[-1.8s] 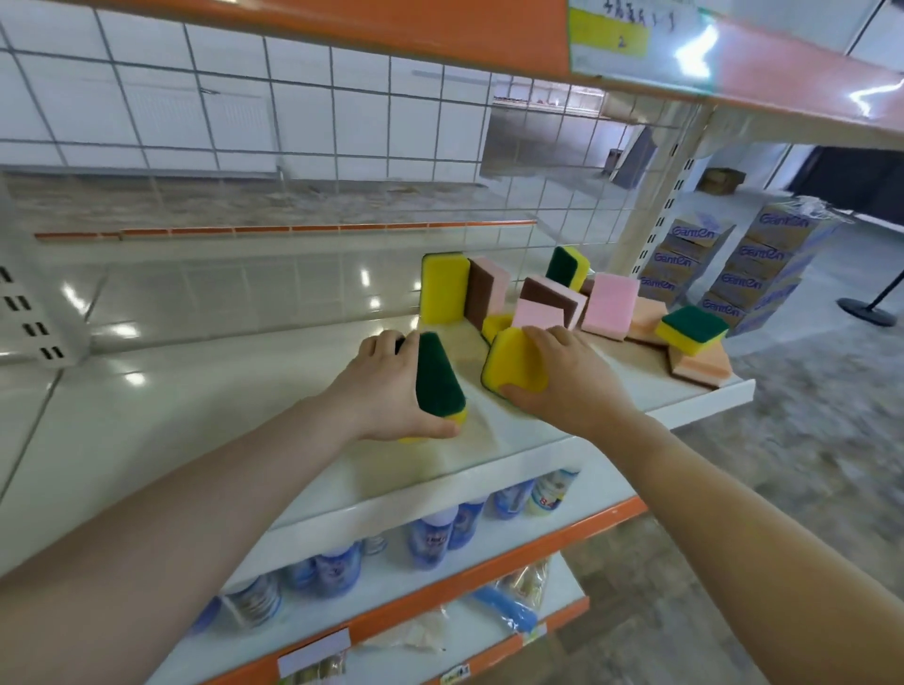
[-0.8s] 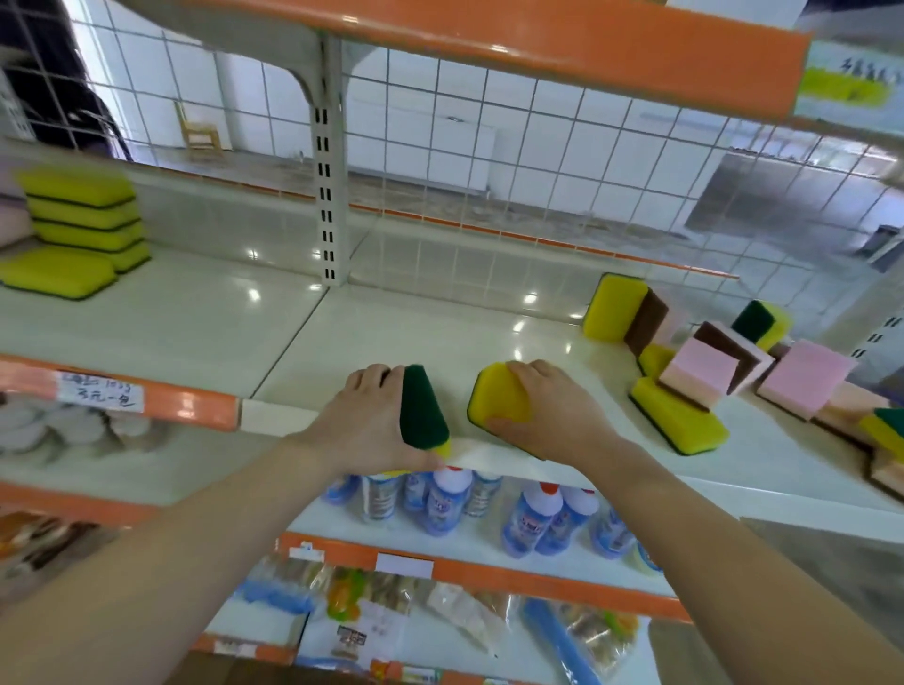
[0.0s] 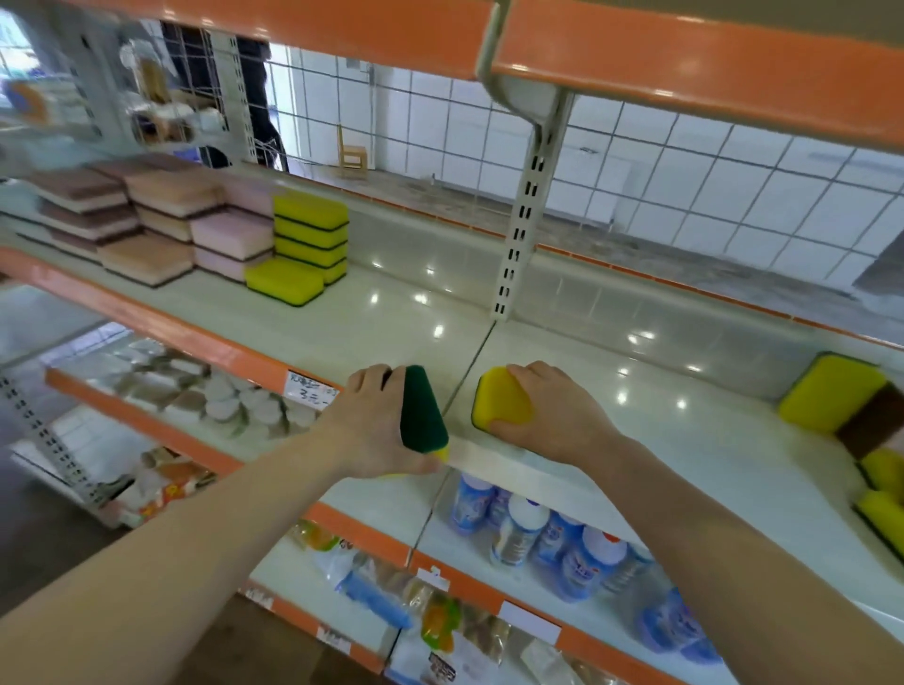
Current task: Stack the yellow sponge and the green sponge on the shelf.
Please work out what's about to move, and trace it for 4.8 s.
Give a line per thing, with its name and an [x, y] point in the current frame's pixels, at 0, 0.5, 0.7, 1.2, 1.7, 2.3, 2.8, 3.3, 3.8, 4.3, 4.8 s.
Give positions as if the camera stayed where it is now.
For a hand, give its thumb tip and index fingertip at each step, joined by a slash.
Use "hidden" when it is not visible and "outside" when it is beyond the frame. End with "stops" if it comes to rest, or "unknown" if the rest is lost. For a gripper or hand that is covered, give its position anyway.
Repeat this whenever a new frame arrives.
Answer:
yellow sponge with green scouring side: [421, 415] [312, 370] [284, 360] [255, 327] [266, 314] [250, 320] stops
yellow sponge with green backing: [503, 401] [391, 362] [363, 353] [335, 329] [337, 292] [307, 264] [289, 254] [283, 257] stops
left hand: [446, 462]/[410, 359] [323, 410]/[305, 317] [293, 398]/[280, 306] [265, 357]/[248, 284] [279, 335]/[253, 280] [256, 283]/[240, 232] [236, 252]/[241, 215] [240, 254]/[253, 217] [237, 253]/[252, 216] [231, 257]/[249, 224] [216, 272]/[234, 244]
right hand: [481, 419]/[501, 358] [363, 376]/[394, 321] [337, 365]/[366, 315] [312, 339]/[339, 293] [319, 301]/[338, 265] [289, 272]/[310, 232] [267, 259]/[293, 235] [257, 261]/[284, 242] [254, 264]/[280, 249] [254, 264]/[280, 244] [255, 280]/[278, 258]

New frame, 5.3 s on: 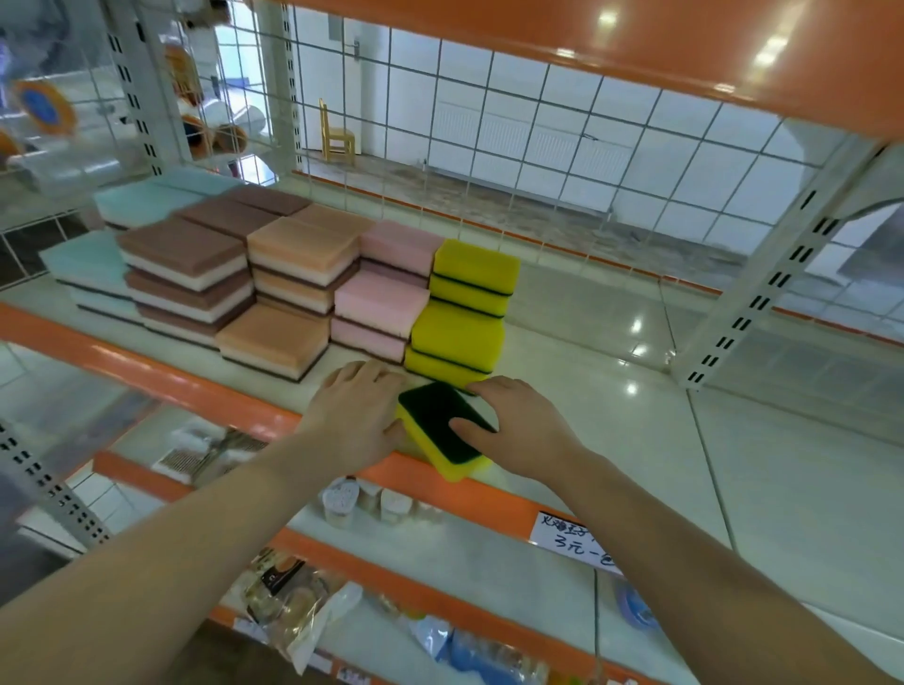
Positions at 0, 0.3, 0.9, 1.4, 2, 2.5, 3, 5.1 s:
yellow sponge with green scouring side: [445, 427] [440, 426] [448, 399] [462, 398] [433, 399] [440, 411] [466, 401] [455, 320]
left hand: [406, 412]/[415, 362] [395, 425]/[405, 379] [412, 408]/[430, 345] [427, 410]/[441, 367] [417, 395]/[414, 370] [427, 390]/[421, 379] [438, 383]/[435, 354] [410, 333]/[430, 282]
right hand: [447, 415]/[460, 379] [434, 456]/[451, 393] [450, 420]/[456, 369] [465, 417]/[466, 369] [467, 431]/[454, 344] [471, 430]/[444, 355] [499, 417]/[477, 346] [462, 340]/[479, 298]

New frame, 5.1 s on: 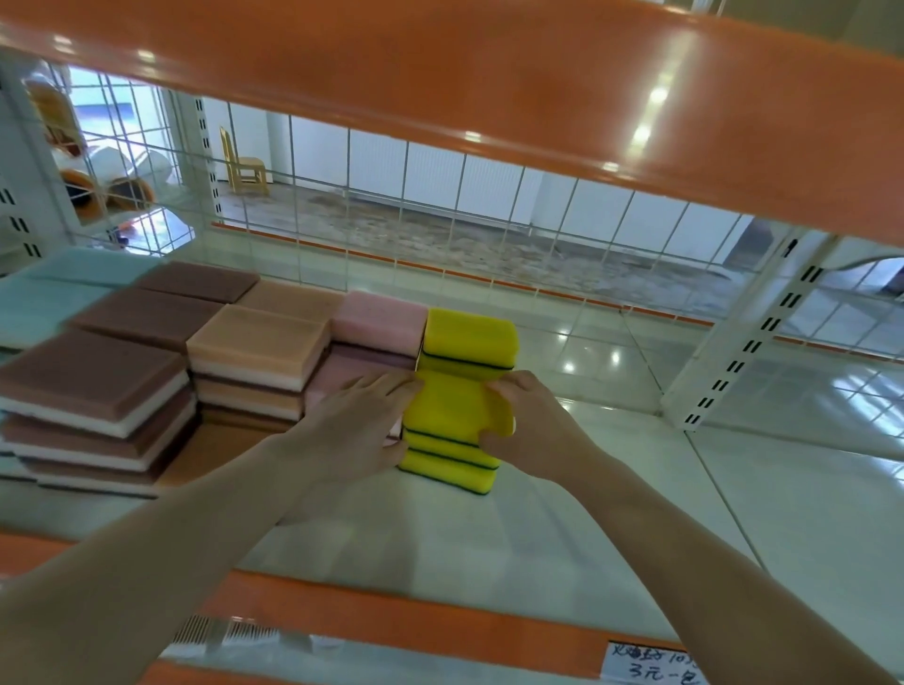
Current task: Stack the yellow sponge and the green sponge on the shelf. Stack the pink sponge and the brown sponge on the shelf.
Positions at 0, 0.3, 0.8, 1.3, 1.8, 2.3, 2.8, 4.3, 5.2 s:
left hand: [413, 436]/[425, 368] [418, 432]/[431, 365] [431, 438]/[445, 369] [554, 483]/[575, 439] [736, 598]/[736, 556] outside outside outside outside
right hand: [474, 434]/[481, 377] [482, 423]/[479, 377] [500, 435]/[505, 377] [628, 503]/[622, 463] [845, 628]/[819, 583] outside outside outside outside

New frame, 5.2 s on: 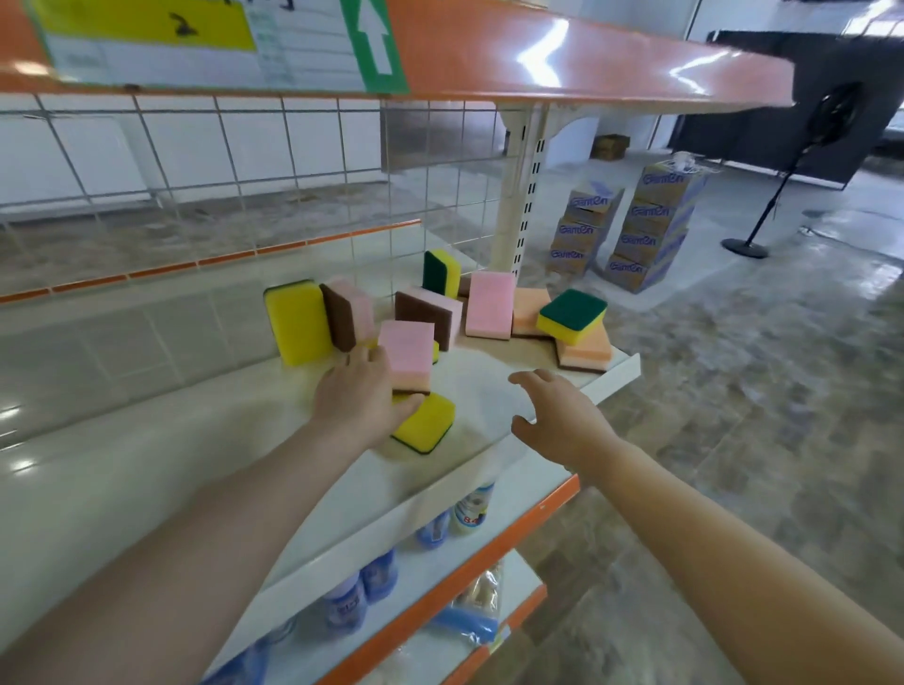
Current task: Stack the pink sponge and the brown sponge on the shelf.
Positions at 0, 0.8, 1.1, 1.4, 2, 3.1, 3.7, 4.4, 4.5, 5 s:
pink sponge: [407, 353] [406, 343] [406, 345] [403, 345] [379, 355] [321, 412] [186, 535] [52, 607] [41, 601] outside
pink sponge with brown scouring side: [428, 315] [428, 315] [428, 315] [429, 315] [424, 317] [426, 319] [355, 333] [259, 362] [241, 364] [124, 400]
left hand: [422, 388]/[381, 348] [428, 369]/[379, 325] [427, 373]/[375, 331] [422, 371]/[374, 324] [410, 387]/[348, 345] [361, 449]/[276, 408] [241, 583]/[118, 541] [121, 653]/outside [109, 651]/outside outside
right hand: [510, 408]/[508, 363] [472, 343]/[476, 308] [464, 319]/[468, 295] [445, 317]/[454, 293] [435, 314]/[443, 304] [440, 324]/[457, 306] [379, 365]/[394, 321] [286, 393]/[295, 341] [270, 396]/[276, 342] [156, 425]/[158, 374]

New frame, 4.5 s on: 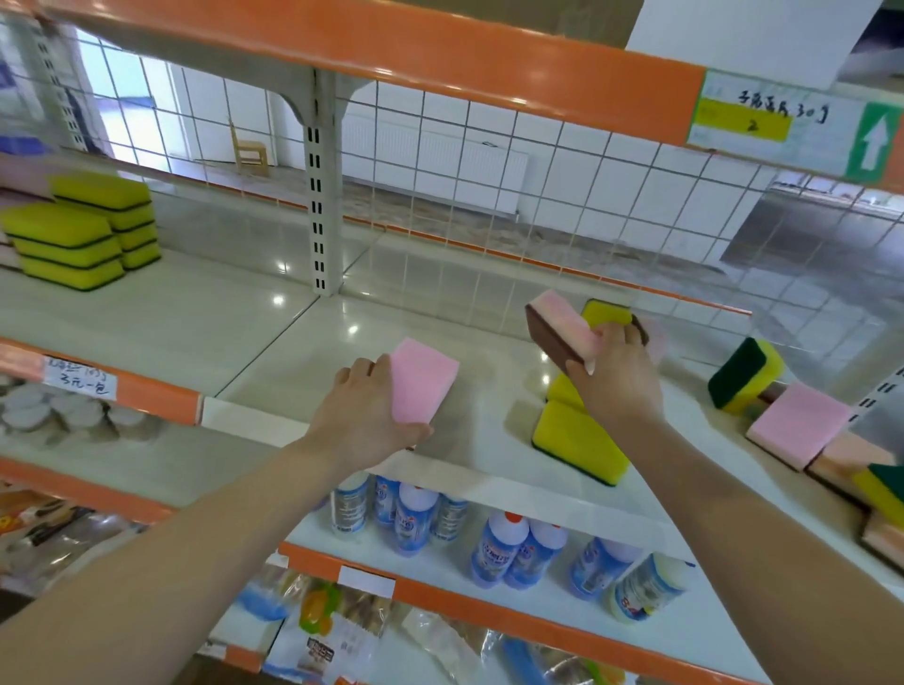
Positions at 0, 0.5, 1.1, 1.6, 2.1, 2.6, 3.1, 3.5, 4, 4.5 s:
pink sponge: [421, 381] [369, 364] [213, 354] [28, 340] outside outside outside outside outside outside
pink sponge with brown scouring side: [562, 332] [489, 315] [332, 318] [185, 310] [68, 313] [19, 282] outside outside outside outside
left hand: [430, 427]/[390, 362] [376, 405]/[337, 351] [220, 390]/[168, 337] [37, 379]/outside outside outside outside outside outside outside
right hand: [574, 359]/[598, 329] [502, 337]/[518, 310] [348, 336]/[359, 302] [197, 328]/[214, 294] [74, 328]/[97, 292] [26, 294]/[47, 263] [4, 275]/[7, 244] outside outside outside

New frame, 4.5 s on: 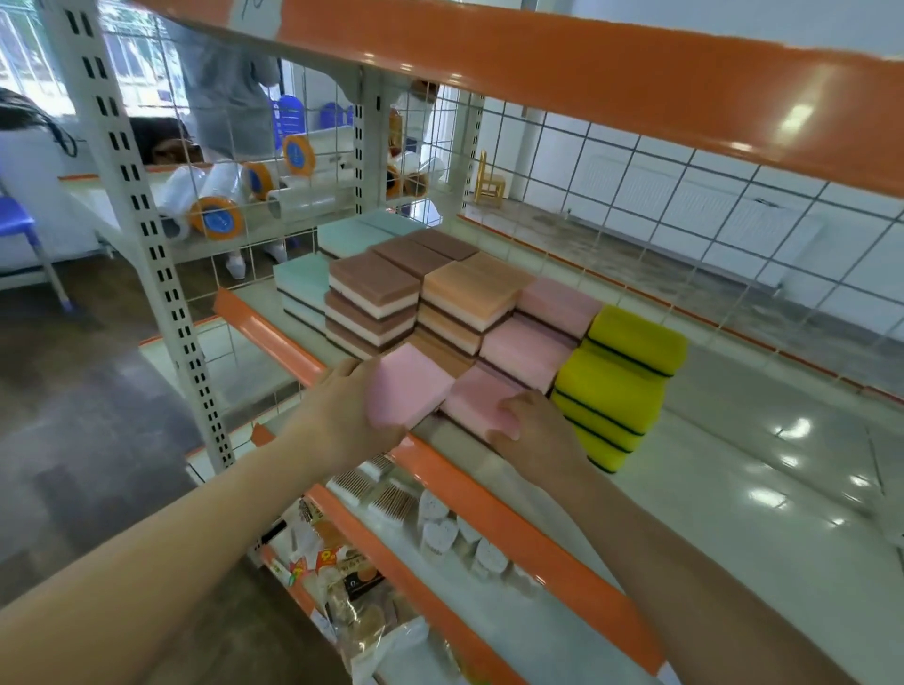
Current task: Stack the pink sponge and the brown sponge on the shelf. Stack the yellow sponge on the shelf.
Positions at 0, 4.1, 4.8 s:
pink sponge: [408, 387] [538, 327] [538, 327]
left hand: [407, 424]/[381, 350] [509, 442]/[528, 403] [662, 569]/[674, 538]
right hand: [486, 424]/[498, 394] [599, 429]/[609, 390] [777, 588]/[776, 554]

